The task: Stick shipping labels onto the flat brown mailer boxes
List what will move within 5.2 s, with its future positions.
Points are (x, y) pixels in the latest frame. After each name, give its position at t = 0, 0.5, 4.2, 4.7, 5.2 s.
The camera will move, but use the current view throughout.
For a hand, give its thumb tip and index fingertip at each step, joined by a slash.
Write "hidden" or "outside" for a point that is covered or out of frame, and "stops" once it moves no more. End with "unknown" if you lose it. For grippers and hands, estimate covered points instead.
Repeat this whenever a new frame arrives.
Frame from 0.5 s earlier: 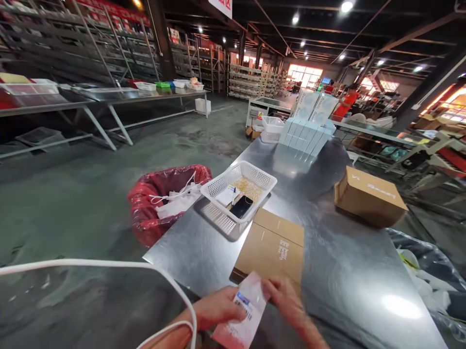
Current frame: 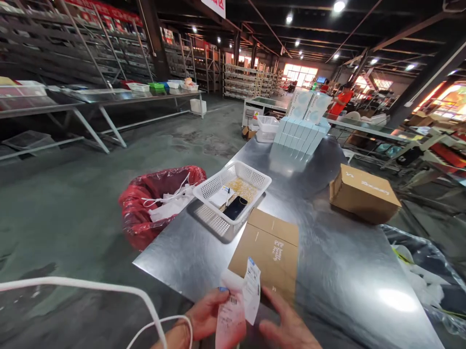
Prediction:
stack of white shipping labels: (230, 316) (225, 320) (195, 244) (195, 244) (241, 284)
white shipping label: (252, 290) (273, 257) hidden hidden (329, 296)
black and white pen: (226, 198) (226, 198) (226, 198) (223, 190) (282, 213)
left hand: (232, 293)/(241, 293) (229, 304)/(239, 300) unknown
right hand: (255, 321)/(255, 289) (279, 253)/(278, 259) unknown

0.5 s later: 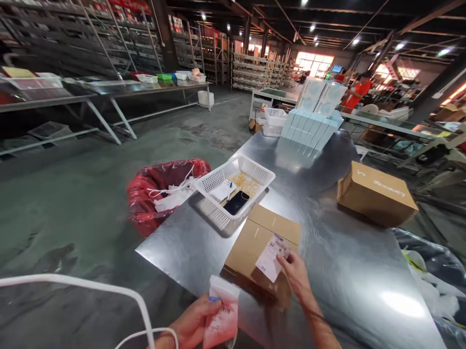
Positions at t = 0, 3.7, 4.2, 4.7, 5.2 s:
stack of white shipping labels: (221, 313) (196, 237) (196, 237) (240, 279) (233, 296)
white shipping label: (272, 257) hidden hidden (331, 302) (331, 302)
black and white pen: (229, 191) (229, 191) (226, 185) (284, 211) (257, 264)

